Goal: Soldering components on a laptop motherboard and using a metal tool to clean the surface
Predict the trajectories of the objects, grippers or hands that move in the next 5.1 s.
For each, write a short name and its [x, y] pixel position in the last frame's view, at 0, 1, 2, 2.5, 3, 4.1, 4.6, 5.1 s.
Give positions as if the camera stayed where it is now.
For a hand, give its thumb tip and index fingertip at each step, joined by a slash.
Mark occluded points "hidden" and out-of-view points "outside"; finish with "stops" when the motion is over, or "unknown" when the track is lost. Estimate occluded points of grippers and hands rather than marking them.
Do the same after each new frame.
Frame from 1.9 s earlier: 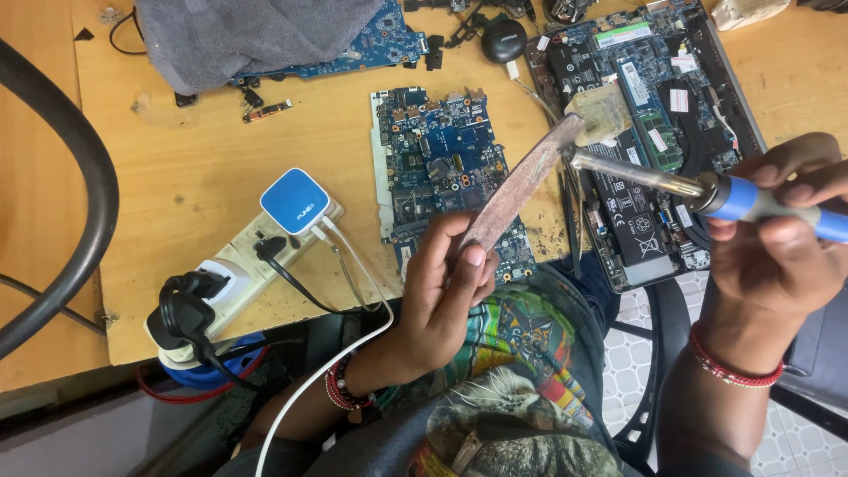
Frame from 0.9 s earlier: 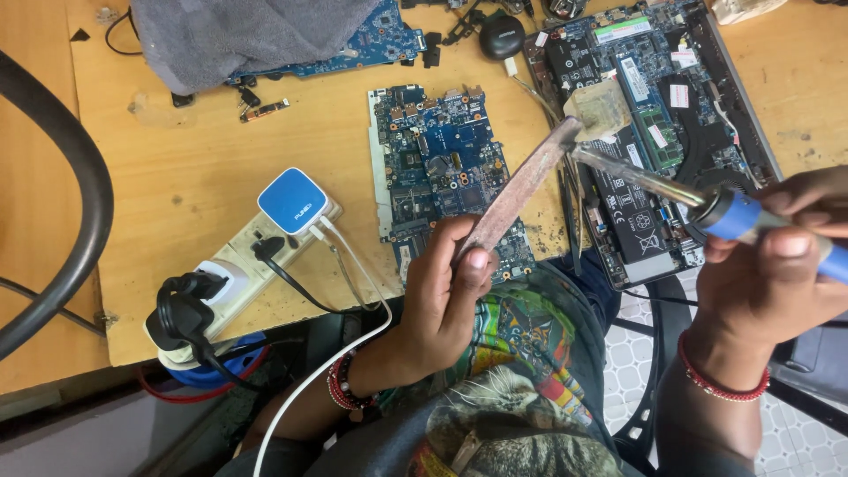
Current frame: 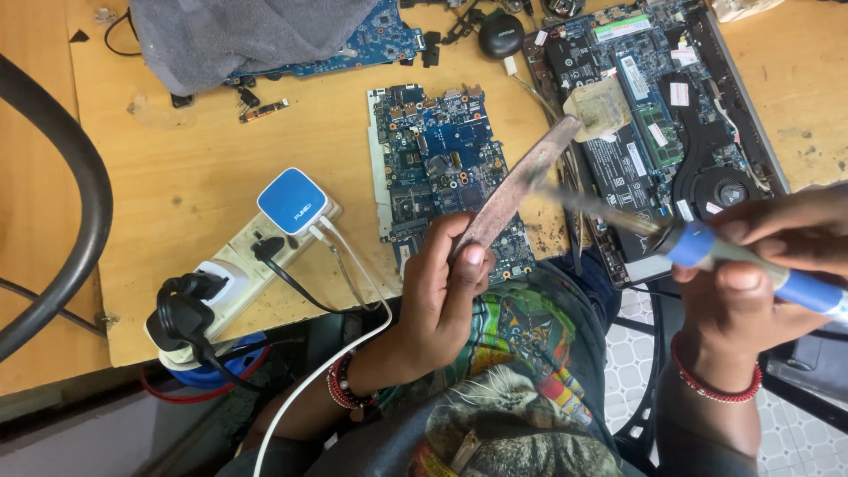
flat metal file: [517, 186] [509, 184] [504, 180] [495, 173] stops
blue-handled soldering iron: [692, 245] [672, 256] [651, 275] [653, 270] [664, 266] [665, 263] [668, 253] [676, 251]
left hand: [474, 257]/[491, 238] [471, 253]/[485, 228] [468, 250]/[487, 230] [464, 246]/[483, 228] [460, 244]/[476, 230] stops
right hand: [735, 271]/[748, 256] [698, 272]/[724, 272] [662, 293]/[689, 286] [668, 294]/[699, 284] [673, 286]/[706, 282] [684, 278]/[719, 272] [686, 269]/[723, 271] [694, 276]/[741, 261]

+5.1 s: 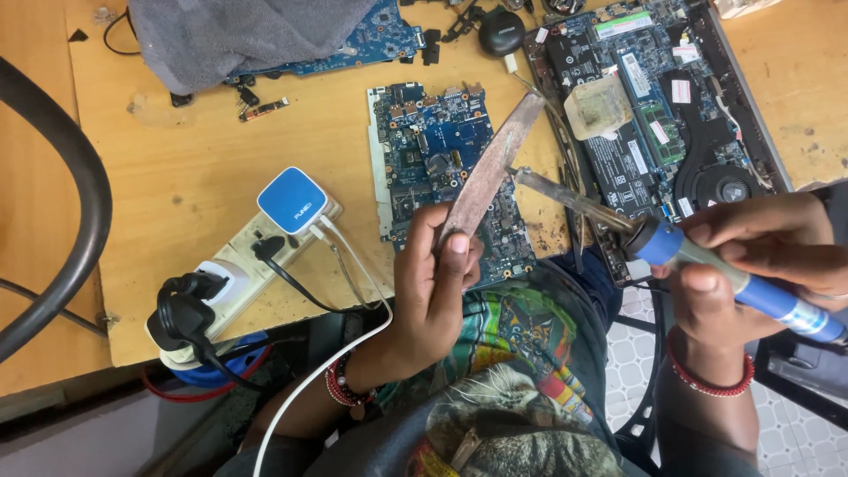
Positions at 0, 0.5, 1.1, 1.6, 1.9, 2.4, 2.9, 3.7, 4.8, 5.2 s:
flat metal file: [489, 167] [486, 167] [489, 169] [488, 169] [491, 170] [502, 180] [503, 179] [505, 178] [487, 169] [505, 180]
blue-handled soldering iron: [676, 249] [675, 249] [664, 263] [665, 261] [664, 258] [679, 254] [668, 259] [661, 259] [681, 259] [784, 183]
right hand: [694, 275]/[742, 259] [694, 271]/[749, 256] [681, 275]/[721, 267] [683, 273]/[731, 256] [688, 271]/[734, 259] [693, 264]/[713, 259] [685, 272]/[722, 261] [673, 282]/[726, 265] [702, 271]/[736, 269] [842, 157]/[817, 177]

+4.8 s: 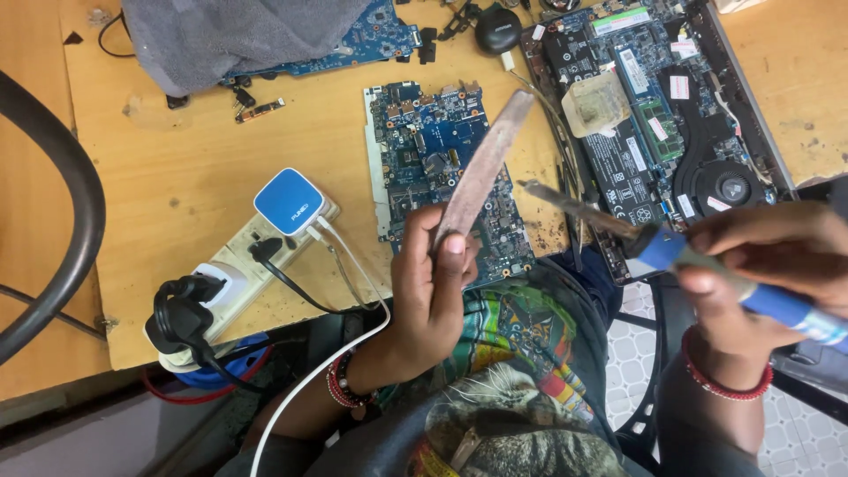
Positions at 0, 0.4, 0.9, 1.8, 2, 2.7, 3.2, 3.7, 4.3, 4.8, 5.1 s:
flat metal file: [482, 167] [501, 178] [526, 188] [529, 186] [513, 156] [493, 144] [494, 151] [496, 148] stops
blue-handled soldering iron: [678, 256] [782, 179] [795, 173] [765, 160] [802, 162] [664, 247] [629, 244] [652, 228] [646, 247] [678, 214] [680, 215]
left hand: [458, 244]/[469, 226] [469, 252]/[482, 226] [487, 259]/[499, 221] [507, 260]/[504, 197] [474, 247]/[470, 188] [439, 232]/[471, 179] [441, 233]/[474, 187] [443, 234]/[470, 185] [435, 232]/[466, 189] [439, 236]/[471, 198] [440, 234]/[474, 198]
right hand: [699, 268]/[734, 266] [840, 152]/[816, 173] outside/[818, 154] [834, 150]/[814, 175] outside/[839, 161] [654, 266]/[691, 243] [615, 264]/[648, 251] [637, 252]/[673, 243] [634, 271]/[671, 259] [667, 243]/[705, 231] [669, 242]/[705, 230]

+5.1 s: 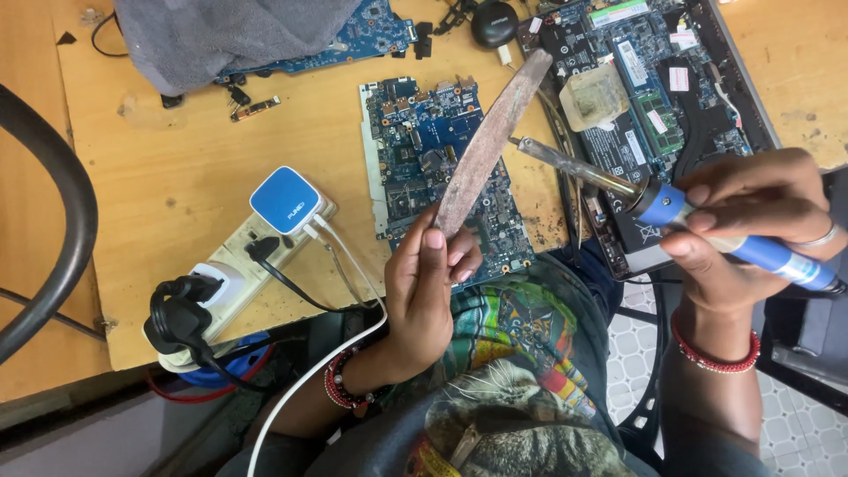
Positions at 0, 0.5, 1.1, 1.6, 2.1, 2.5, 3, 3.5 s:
flat metal file: [486, 143] [490, 145] [492, 147] [487, 143] [545, 189] [535, 202] [543, 209] [557, 209]
blue-handled soldering iron: [676, 212] [653, 243] [659, 240] [691, 218] [793, 145] [789, 145] [776, 143] [768, 144]
left hand: [434, 234]/[468, 198] [437, 236]/[470, 196] [441, 237]/[475, 205] [432, 246]/[465, 205] [494, 262]/[496, 197] [512, 255]/[519, 212] [548, 294]/[549, 232] [565, 326]/[571, 249]
right hand: [665, 239]/[702, 227] [639, 271]/[672, 257] [642, 269]/[681, 255] [681, 241]/[715, 231] outside/[822, 145] outside/[810, 139] outside/[804, 134] [846, 122]/[796, 133]

